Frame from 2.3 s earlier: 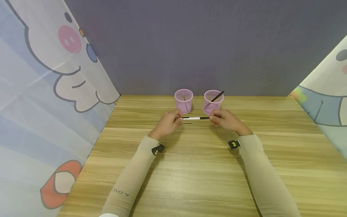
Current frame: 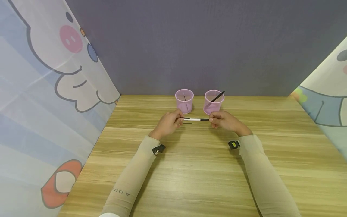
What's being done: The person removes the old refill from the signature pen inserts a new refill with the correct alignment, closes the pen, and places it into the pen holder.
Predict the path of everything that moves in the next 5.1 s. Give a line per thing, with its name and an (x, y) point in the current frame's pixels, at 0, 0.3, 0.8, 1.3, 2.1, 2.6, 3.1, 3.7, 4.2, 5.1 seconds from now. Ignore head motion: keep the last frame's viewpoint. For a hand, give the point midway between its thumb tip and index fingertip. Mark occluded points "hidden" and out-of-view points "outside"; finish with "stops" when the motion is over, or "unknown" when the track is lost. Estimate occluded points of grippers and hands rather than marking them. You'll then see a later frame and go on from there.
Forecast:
white pen barrel with black clip: (191, 119) (191, 119) (191, 119) (192, 118) (193, 117) (194, 115) (197, 110) (205, 103) (219, 94) (210, 105)
black pen front section with refill: (207, 120) (207, 120) (207, 119) (208, 117) (210, 116) (211, 112) (215, 104) (223, 99) (235, 92) (220, 99)
left hand: (183, 120) (183, 120) (184, 119) (184, 119) (183, 118) (184, 117) (188, 113) (188, 110) (179, 105) (177, 111)
right hand: (212, 122) (212, 122) (213, 121) (213, 120) (215, 118) (216, 114) (220, 105) (230, 98) (242, 91) (227, 97)

